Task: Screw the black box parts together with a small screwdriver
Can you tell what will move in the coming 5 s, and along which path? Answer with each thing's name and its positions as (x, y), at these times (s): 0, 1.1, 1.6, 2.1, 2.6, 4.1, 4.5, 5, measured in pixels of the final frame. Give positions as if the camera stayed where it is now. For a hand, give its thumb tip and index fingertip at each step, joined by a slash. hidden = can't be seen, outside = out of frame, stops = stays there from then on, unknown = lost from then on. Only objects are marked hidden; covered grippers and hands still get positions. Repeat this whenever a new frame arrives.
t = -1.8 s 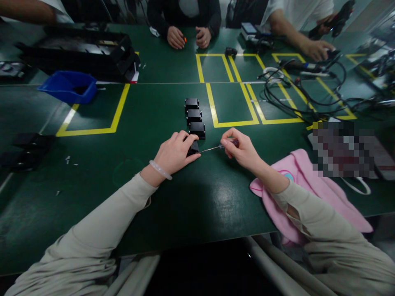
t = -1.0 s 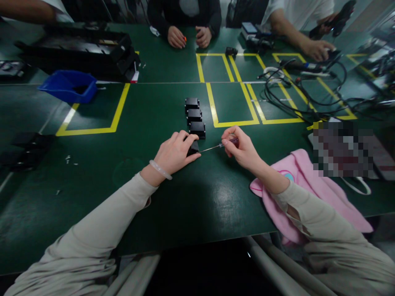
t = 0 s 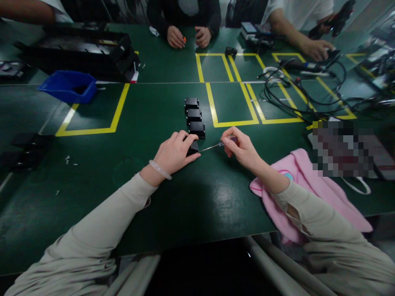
small purple-handled screwdriver: (220, 144) (220, 145) (221, 146) (221, 146) (223, 145) (228, 143) stops
small black box: (192, 146) (192, 146) (192, 147) (192, 147) (195, 147) (200, 146) stops
left hand: (197, 153)/(196, 139) (197, 153)/(196, 139) (197, 154)/(196, 139) (198, 154)/(196, 139) (200, 153)/(199, 139) (206, 154)/(205, 140) stops
right hand: (220, 138)/(224, 141) (219, 140)/(223, 140) (219, 140)/(224, 143) (219, 140)/(224, 144) (221, 140)/(226, 143) (228, 137)/(233, 140) (229, 138)/(230, 140) (228, 138)/(229, 141)

